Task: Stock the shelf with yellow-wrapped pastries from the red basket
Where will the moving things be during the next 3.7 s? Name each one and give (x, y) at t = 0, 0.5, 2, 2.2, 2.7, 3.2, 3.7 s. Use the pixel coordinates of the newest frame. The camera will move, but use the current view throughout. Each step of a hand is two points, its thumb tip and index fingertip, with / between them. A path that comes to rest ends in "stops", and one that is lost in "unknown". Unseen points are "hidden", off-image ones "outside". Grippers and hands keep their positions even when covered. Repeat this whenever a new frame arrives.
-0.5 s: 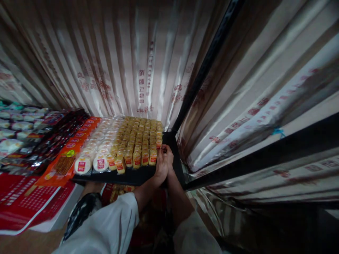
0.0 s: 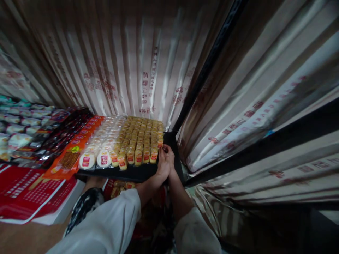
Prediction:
yellow-wrapped pastry: hidden hidden hidden (130, 203) (133, 206) (143, 194) (162, 169)
left hand: (173, 150)/(173, 143) (160, 186)/(162, 174) unknown
right hand: (164, 152)/(162, 148) (162, 170)/(161, 165) (135, 202)/(132, 199) (138, 203)/(136, 193) (138, 196)/(137, 197) (150, 191)/(148, 192) (163, 173)/(164, 166)

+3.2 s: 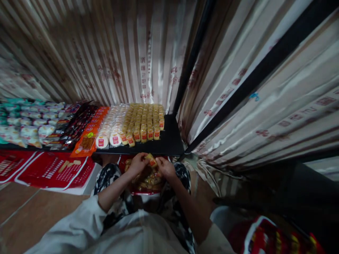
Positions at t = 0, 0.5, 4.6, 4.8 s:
yellow-wrapped pastry: (151, 161) (165, 141) (163, 129) (163, 129)
left hand: (149, 160)/(150, 157) (162, 141)/(162, 134) unknown
right hand: (157, 158)/(156, 161) (167, 144)/(167, 140) (149, 165)/(149, 166) (150, 162)/(151, 164)

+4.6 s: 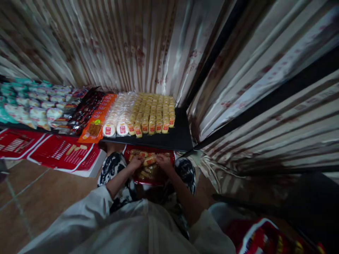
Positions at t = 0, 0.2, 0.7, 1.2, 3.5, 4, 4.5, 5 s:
yellow-wrapped pastry: (150, 161) (152, 159) (160, 148) (177, 131) (172, 126) stops
yellow-wrapped pastry: hidden hidden hidden hidden hidden hidden (148, 166) (152, 156)
right hand: (155, 158)/(154, 158) (156, 154)/(157, 156) (163, 150)/(162, 148) (177, 134)/(179, 130) (148, 175)/(147, 176) (150, 172)/(147, 173) (154, 167)/(151, 168) (159, 156)/(158, 155)

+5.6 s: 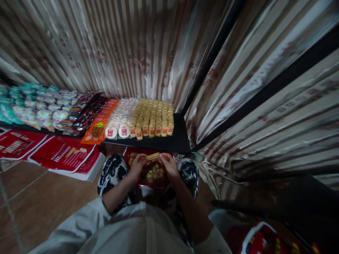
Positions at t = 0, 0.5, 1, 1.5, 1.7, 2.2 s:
yellow-wrapped pastry: (153, 157) (159, 160) (169, 158) (170, 149) (169, 147) (177, 131)
left hand: (148, 161)/(146, 157) (153, 164)/(152, 160) (166, 164)/(165, 159) (169, 155)/(165, 151) (161, 155)/(160, 148) (173, 140)/(174, 136)
right hand: (160, 155)/(160, 156) (164, 159)/(166, 157) (174, 158)/(176, 153) (170, 150)/(176, 145) (169, 147)/(173, 144) (177, 134)/(181, 129)

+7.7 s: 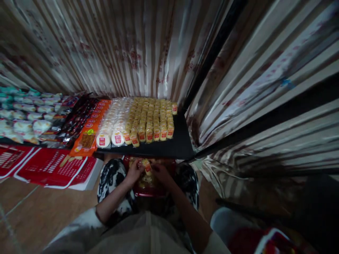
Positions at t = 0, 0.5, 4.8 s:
yellow-wrapped pastry: (147, 167) (162, 139) (176, 110)
left hand: (145, 166)/(144, 160) (161, 139)/(161, 132) (138, 165)/(141, 162)
right hand: (151, 169)/(148, 166) (165, 144)/(164, 138) unknown

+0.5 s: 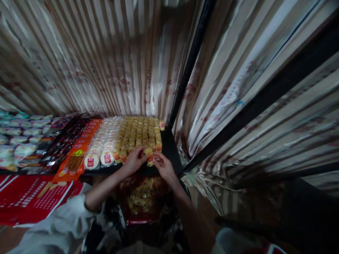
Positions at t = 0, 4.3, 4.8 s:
yellow-wrapped pastry: (149, 156) (162, 127) (162, 127)
left hand: (148, 156)/(148, 149) (128, 187)/(131, 182) (131, 187)/(132, 179)

